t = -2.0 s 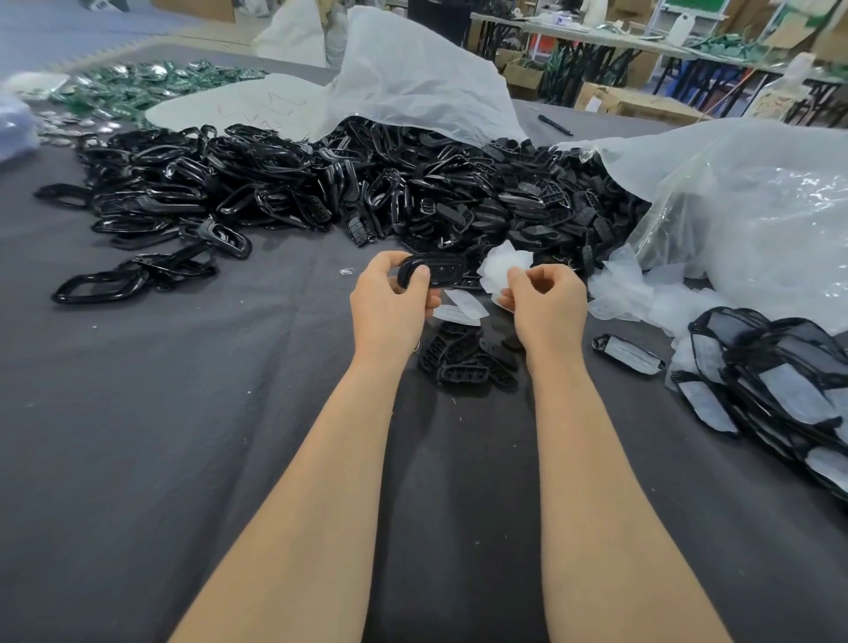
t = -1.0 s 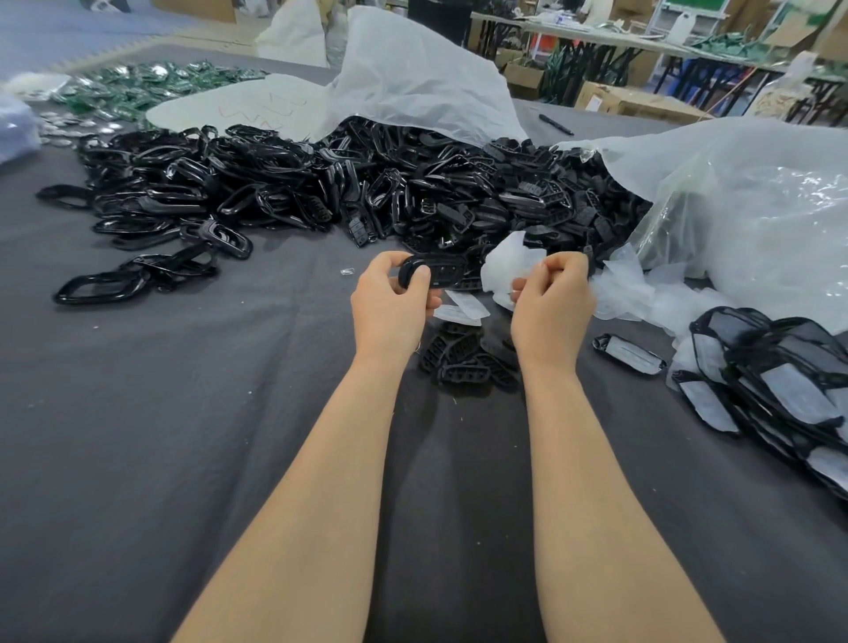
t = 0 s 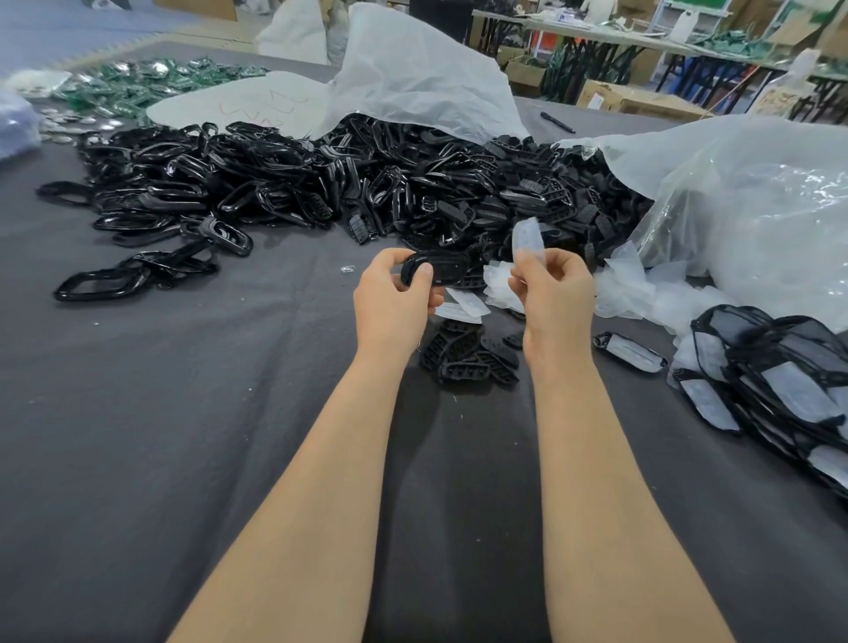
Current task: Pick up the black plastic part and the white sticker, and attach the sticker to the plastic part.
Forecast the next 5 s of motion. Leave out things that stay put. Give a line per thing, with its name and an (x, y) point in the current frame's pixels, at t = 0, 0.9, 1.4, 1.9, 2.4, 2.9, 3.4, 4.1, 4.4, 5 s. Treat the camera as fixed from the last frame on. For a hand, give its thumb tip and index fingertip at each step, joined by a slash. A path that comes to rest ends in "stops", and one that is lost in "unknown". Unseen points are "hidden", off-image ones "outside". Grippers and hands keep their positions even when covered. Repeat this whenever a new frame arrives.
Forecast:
black oval plastic part: (437, 269) (442, 270) (441, 270) (440, 267) (452, 271) (456, 268) (462, 269) (454, 268) stops
white translucent sticker: (527, 240) (505, 262) (491, 247) (451, 267) (459, 273) (462, 271) (463, 270) (456, 268) stops
left hand: (422, 263)/(421, 254) (422, 266)/(422, 254) (422, 266)/(420, 253) (426, 270)/(427, 251) (438, 271)/(447, 255) (443, 269)/(448, 254) (440, 263)/(453, 256) (447, 269)/(442, 254) (441, 273)/(438, 258) (433, 278)/(447, 256)
right hand: (518, 254)/(529, 253) (520, 258)/(516, 249) (509, 249)/(507, 241) (469, 266)/(463, 255) (479, 261)/(478, 265) (478, 261)/(493, 261) (486, 261)/(489, 259) (472, 267)/(474, 267) (468, 279)/(470, 269) (478, 284)/(471, 273)

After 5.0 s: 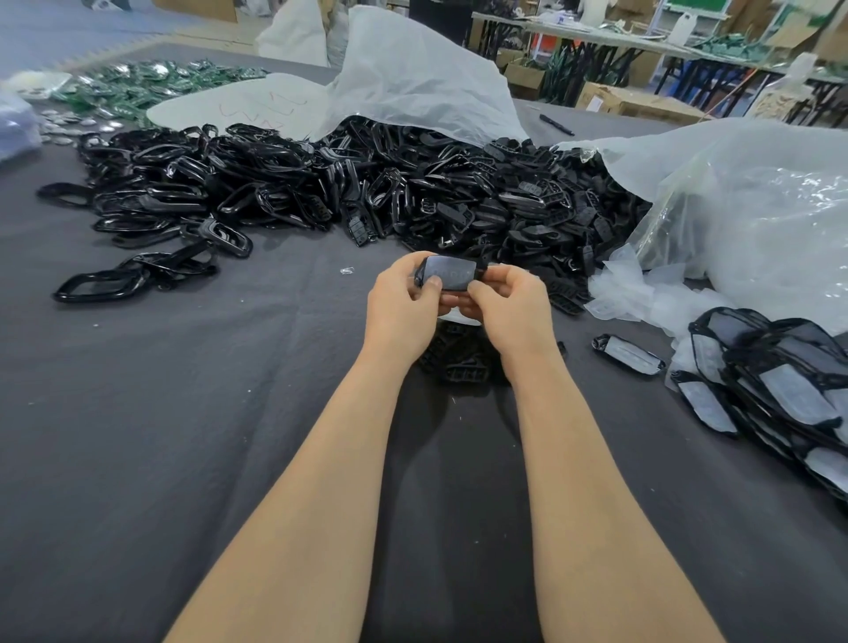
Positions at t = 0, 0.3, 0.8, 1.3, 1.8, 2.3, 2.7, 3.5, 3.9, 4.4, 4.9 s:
black oval plastic part: (449, 273) (452, 274) (453, 276) (453, 279) (437, 278) (438, 273) (435, 274) (429, 276) (439, 274) (450, 273) (450, 278)
white translucent sticker: (450, 273) (453, 274) (455, 275) (456, 279) (439, 278) (439, 275) (437, 275) (430, 275) (442, 272) (450, 273) (450, 279)
left hand: (431, 280)/(445, 258) (439, 281)/(441, 259) (451, 271)/(442, 261) (450, 272)/(445, 268) (439, 271)/(445, 265) (441, 269)/(449, 261) (442, 267)/(449, 263) (435, 265)/(438, 260) (440, 266)/(448, 263) (445, 275)/(459, 271) (452, 273)/(463, 265)
right hand: (476, 286)/(469, 275) (477, 275)/(470, 274) (471, 276)/(468, 278) (477, 273)/(472, 275) (462, 273)/(467, 258) (456, 274)/(454, 267) (457, 267)/(457, 252) (447, 272)/(443, 271) (458, 264)/(456, 265) (461, 270)/(464, 277) (464, 274)/(458, 274)

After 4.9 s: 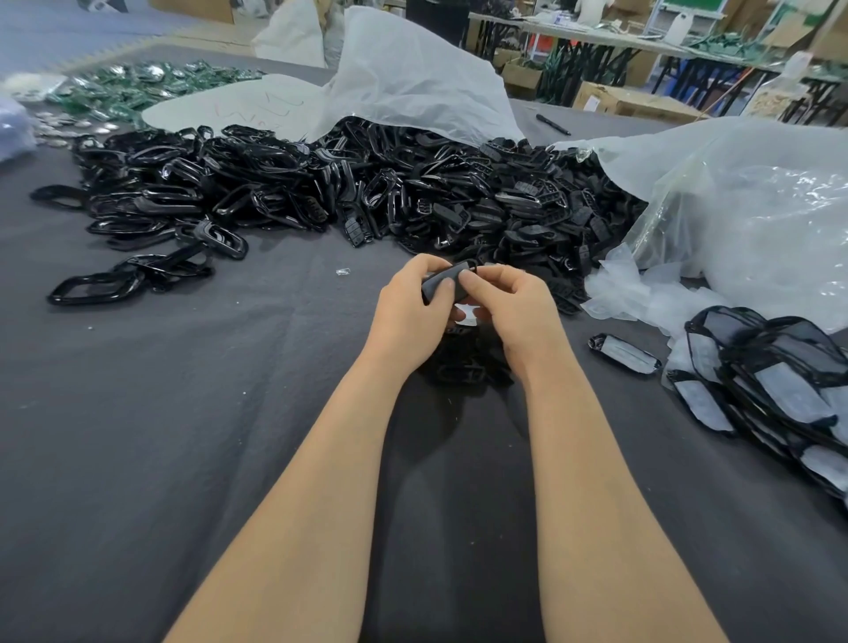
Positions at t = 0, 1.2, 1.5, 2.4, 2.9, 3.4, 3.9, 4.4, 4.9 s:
black oval plastic part: (447, 278) (443, 280) (444, 281) (435, 274) (436, 274) (444, 275) (446, 279) (442, 280) (464, 277)
white translucent sticker: (447, 280) (443, 281) (444, 281) (435, 274) (436, 274) (444, 275) (445, 279) (442, 281) (464, 279)
right hand: (460, 275)/(454, 274) (465, 275)/(452, 273) (464, 276)/(450, 275) (450, 269)/(456, 264) (458, 266)/(453, 265) (460, 273)/(458, 270) (461, 274)/(455, 272) (455, 270)/(450, 267) (487, 258)/(480, 262)

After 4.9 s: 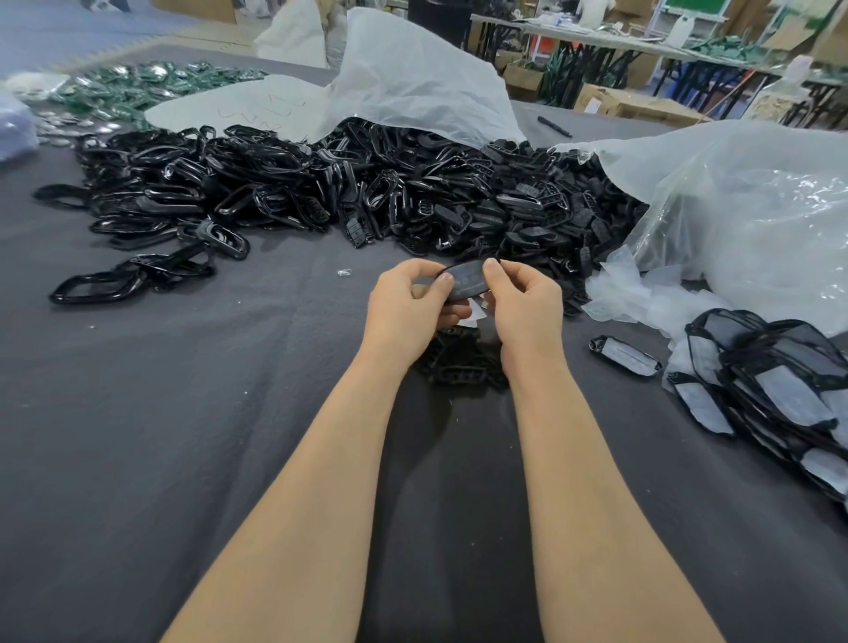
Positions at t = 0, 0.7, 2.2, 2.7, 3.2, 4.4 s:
black oval plastic part: (465, 278) (452, 273) (749, 290) (843, 358) (813, 376) (813, 376)
white translucent sticker: (465, 280) (454, 273) (750, 291) (841, 361) (813, 375) (813, 375)
left hand: (446, 273)/(452, 272) (437, 279)/(437, 257) (716, 284)/(724, 265) (788, 351)/(789, 328) (632, 265)/(635, 252) (274, 230)/(271, 218)
right hand: (488, 259)/(481, 263) (464, 279)/(465, 274) (772, 299)/(781, 286) (847, 377)/outside (662, 283)/(659, 288) (292, 248)/(297, 235)

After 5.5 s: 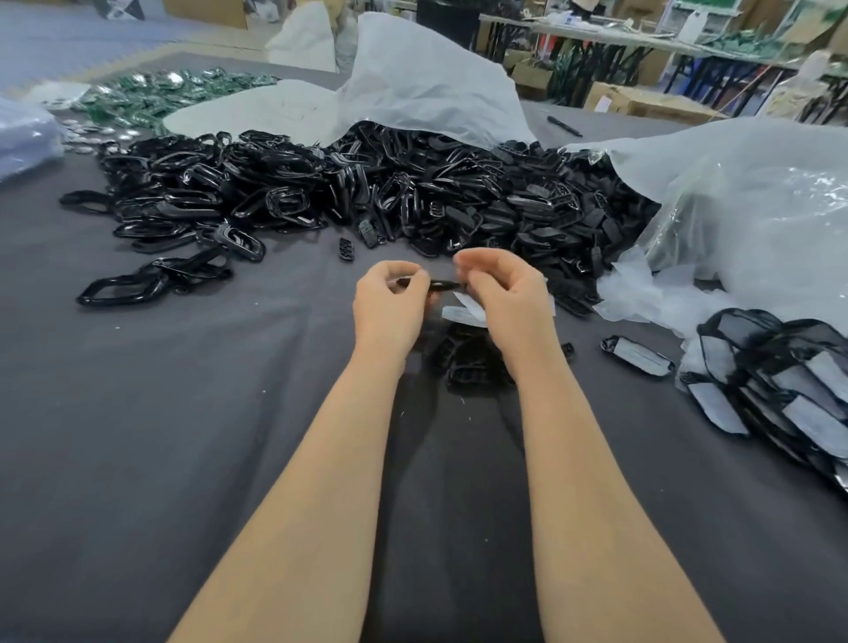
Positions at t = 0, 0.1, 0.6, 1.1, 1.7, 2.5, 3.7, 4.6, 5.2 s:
black oval plastic frame: (429, 284) (421, 284) (438, 284) (439, 299) (467, 269) (485, 251) (386, 245) (437, 261) (455, 265)
small black plastic insert: hidden hidden hidden hidden hidden hidden hidden (484, 270) (462, 260)
left hand: (421, 273)/(419, 269) (417, 287)/(414, 265) (460, 270)/(473, 267) (421, 252)/(441, 258) (383, 266)/(391, 244) (405, 256)/(421, 242) (369, 260)/(382, 256) (407, 262)/(422, 261) (438, 253)/(442, 256)
right hand: (473, 271)/(456, 258) (520, 265)/(505, 256) (573, 245)/(530, 237) (557, 245)/(523, 252) (485, 272)/(482, 267) (484, 263)/(481, 262) (466, 304)/(466, 298) (491, 262)/(482, 260) (475, 266)/(468, 254)

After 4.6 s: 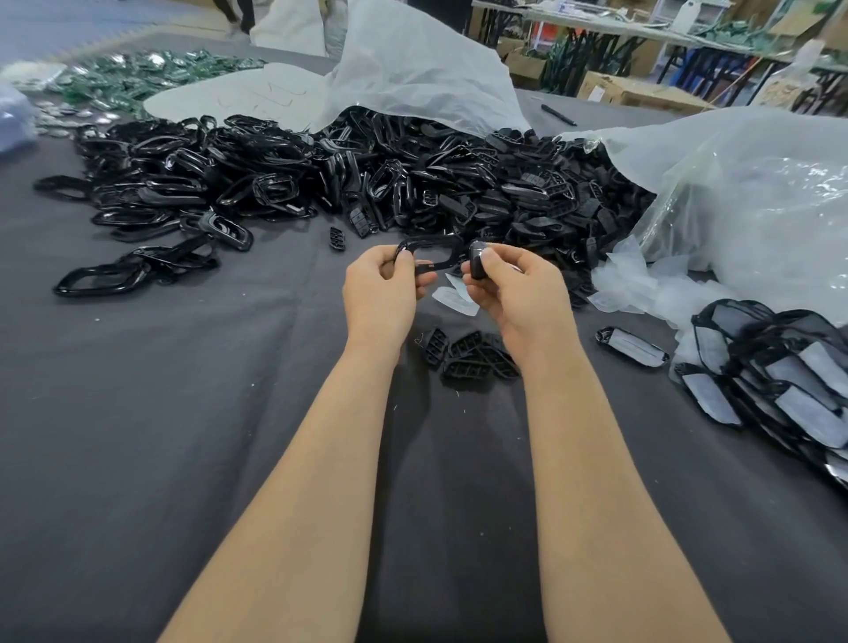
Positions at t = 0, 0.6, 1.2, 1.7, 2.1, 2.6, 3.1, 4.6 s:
black oval plastic frame: (431, 252) (449, 256) (455, 254) (456, 257) (451, 265) (396, 242) (401, 242) (423, 252)
small black plastic insert: (478, 261) (456, 250) (458, 254) (456, 257) (453, 265) (399, 242) (403, 242) (425, 251)
white translucent sticker: (454, 301) (454, 301) (454, 301) (454, 301) (454, 301) (448, 298) (458, 292) (450, 255)
left hand: (399, 252)/(416, 251) (432, 243)/(436, 246) (436, 259)/(444, 253) (436, 255)/(446, 260) (439, 263)/(440, 263) (380, 247)/(374, 243) (385, 247)/(378, 243) (417, 253)/(411, 238)
right hand: (486, 253)/(476, 250) (470, 256)/(463, 244) (474, 254)/(480, 244) (474, 255)/(472, 258) (465, 264)/(477, 261) (461, 294)/(481, 298) (446, 277)/(448, 279) (469, 259)/(469, 252)

